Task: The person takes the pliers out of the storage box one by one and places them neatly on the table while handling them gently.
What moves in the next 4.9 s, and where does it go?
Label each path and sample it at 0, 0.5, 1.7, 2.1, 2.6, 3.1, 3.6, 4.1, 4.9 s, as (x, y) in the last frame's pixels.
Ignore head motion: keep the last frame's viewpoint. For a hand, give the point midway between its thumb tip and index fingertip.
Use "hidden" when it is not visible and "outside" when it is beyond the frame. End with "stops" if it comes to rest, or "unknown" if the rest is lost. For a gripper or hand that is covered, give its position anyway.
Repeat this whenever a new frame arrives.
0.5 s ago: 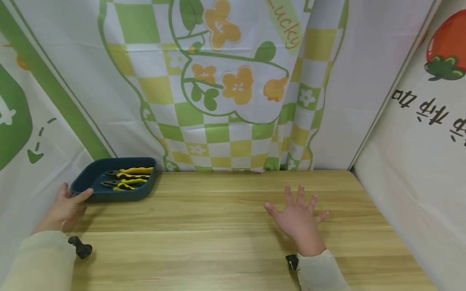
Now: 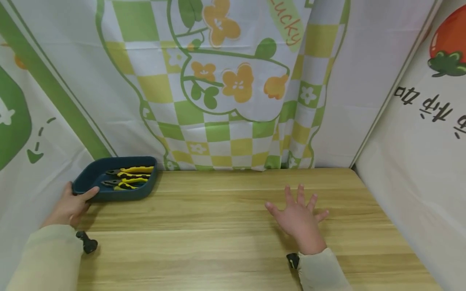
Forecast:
dark blue plastic storage box: (115, 179) (116, 179) (128, 182) (132, 184) (141, 187) (153, 191) (169, 197) (181, 202) (203, 216)
yellow and black needle-nose pliers: (125, 183) (125, 183) (137, 187) (142, 189) (150, 192) (161, 195) (177, 201) (189, 207) (208, 222)
yellow and black combination pliers: (130, 171) (130, 172) (142, 175) (146, 177) (155, 180) (166, 184) (181, 189) (192, 195) (211, 208)
green-handled combination pliers: (122, 188) (123, 188) (134, 191) (139, 194) (147, 197) (158, 201) (173, 207) (185, 213) (206, 228)
left hand: (79, 183) (82, 184) (94, 188) (98, 190) (107, 191) (119, 195) (135, 200) (148, 207) (168, 222)

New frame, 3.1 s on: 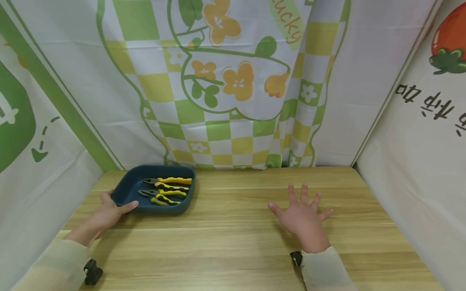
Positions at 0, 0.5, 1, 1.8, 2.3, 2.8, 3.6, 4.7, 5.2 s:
dark blue plastic storage box: (154, 190) (170, 196) (182, 201) (204, 214) (207, 218) (206, 218) (221, 219) (232, 222) (237, 223)
yellow and black needle-nose pliers: (162, 194) (178, 200) (190, 205) (209, 220) (213, 224) (213, 223) (226, 226) (237, 228) (242, 230)
yellow and black combination pliers: (167, 183) (182, 188) (193, 193) (212, 206) (214, 209) (214, 209) (226, 211) (236, 212) (240, 213)
green-handled combination pliers: (159, 200) (174, 206) (186, 211) (207, 226) (210, 230) (209, 230) (223, 233) (235, 234) (239, 236)
left hand: (120, 193) (137, 199) (149, 205) (170, 221) (169, 222) (168, 217) (182, 222) (192, 224) (197, 226)

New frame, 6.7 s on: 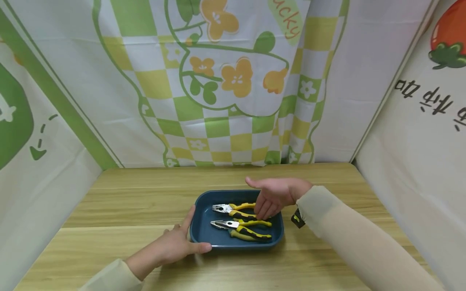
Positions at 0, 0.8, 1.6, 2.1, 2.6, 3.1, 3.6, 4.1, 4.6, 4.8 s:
right hand: (244, 196) (238, 202) (235, 206) (233, 212) (233, 214) (237, 221) (243, 224) stops

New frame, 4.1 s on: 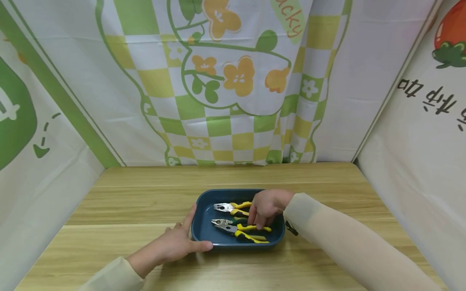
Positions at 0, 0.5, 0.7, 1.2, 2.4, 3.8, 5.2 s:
yellow and black needle-nose pliers: (241, 230) (240, 226) (240, 223) (240, 215) (275, 196) (322, 210) (318, 215)
right hand: (247, 224) (247, 222) (246, 221) (246, 216) (273, 200) (322, 215) (307, 215)

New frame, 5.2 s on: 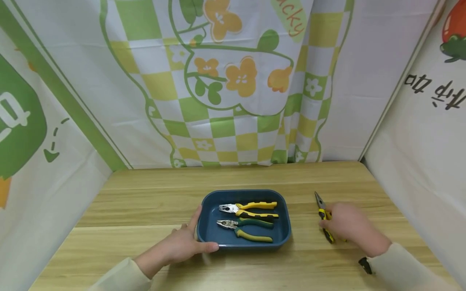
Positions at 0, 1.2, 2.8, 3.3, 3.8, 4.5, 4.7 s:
yellow and black needle-nose pliers: (325, 215) (371, 215) (395, 215) (395, 215) (397, 220) stops
right hand: (313, 215) (360, 220) (386, 222) (381, 215) (355, 193) (301, 169) (287, 167)

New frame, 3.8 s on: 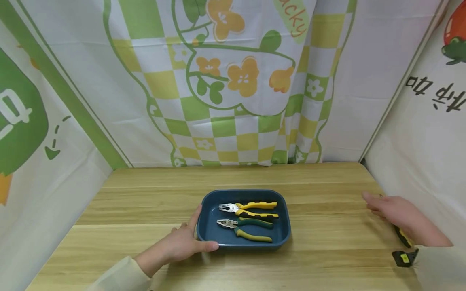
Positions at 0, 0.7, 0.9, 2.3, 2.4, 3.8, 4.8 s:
right hand: (355, 194) (302, 169) (287, 167) (246, 183) (244, 185) (243, 208) (243, 209)

